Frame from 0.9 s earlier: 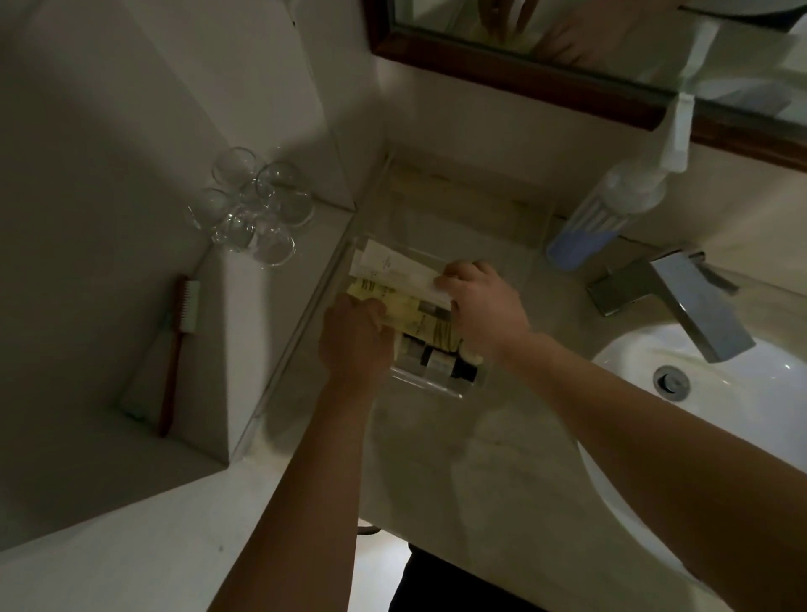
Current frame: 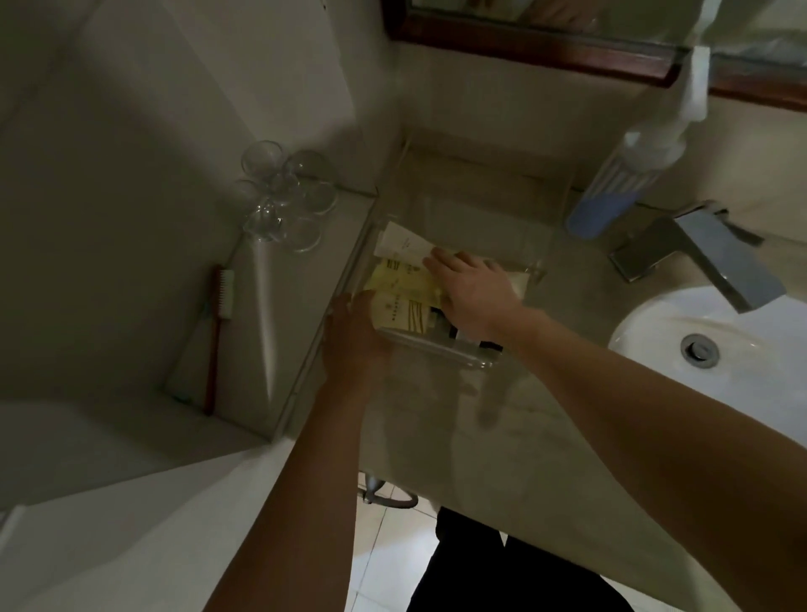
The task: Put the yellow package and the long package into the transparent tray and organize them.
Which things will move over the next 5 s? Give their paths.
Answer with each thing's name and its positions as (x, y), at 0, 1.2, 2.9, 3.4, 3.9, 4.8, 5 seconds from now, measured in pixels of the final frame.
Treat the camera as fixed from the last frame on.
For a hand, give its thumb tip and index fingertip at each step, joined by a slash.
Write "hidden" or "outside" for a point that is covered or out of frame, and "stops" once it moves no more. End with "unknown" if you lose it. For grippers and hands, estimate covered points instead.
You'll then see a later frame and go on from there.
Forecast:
transparent plastic tray: (444, 303) (447, 272) (465, 234) (464, 232) (465, 226) (466, 229) (461, 238)
flat yellow package: (414, 283) (427, 251) (453, 224) stops
long white package: (422, 251) (439, 219) (472, 191) (472, 187) (476, 175) (485, 184) (485, 184)
left hand: (388, 338)/(371, 294) (401, 304)/(382, 268) (413, 254)/(404, 230) (424, 257)/(399, 219) (426, 252)/(395, 209) (430, 259)/(430, 254) (424, 271)/(424, 268)
right hand: (444, 298)/(427, 254) (469, 326)/(474, 260) (495, 286)/(487, 248) (488, 290)/(479, 265) (496, 290)/(487, 257) (497, 293)/(490, 271) (490, 293)/(480, 278)

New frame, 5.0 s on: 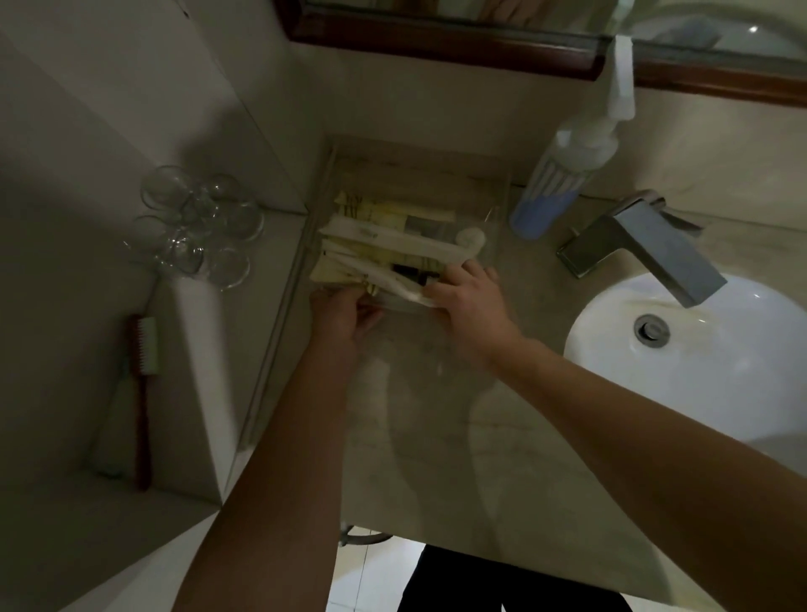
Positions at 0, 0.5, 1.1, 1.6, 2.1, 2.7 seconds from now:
transparent plastic tray: (403, 252) (402, 256) (402, 253) (404, 246) (407, 230) (407, 230)
long white package: (385, 280) (375, 274) (378, 272) (384, 273) (388, 266) (389, 263)
left hand: (369, 293)/(370, 287) (352, 277)/(351, 282) (364, 286)/(357, 273) (362, 270)/(355, 266) (354, 252)/(357, 251) (359, 256)/(351, 249)
right hand: (440, 310)/(429, 295) (439, 304)/(413, 284) (427, 301)/(419, 271) (445, 310)/(448, 276) (449, 289)/(450, 258) (447, 285)/(450, 255)

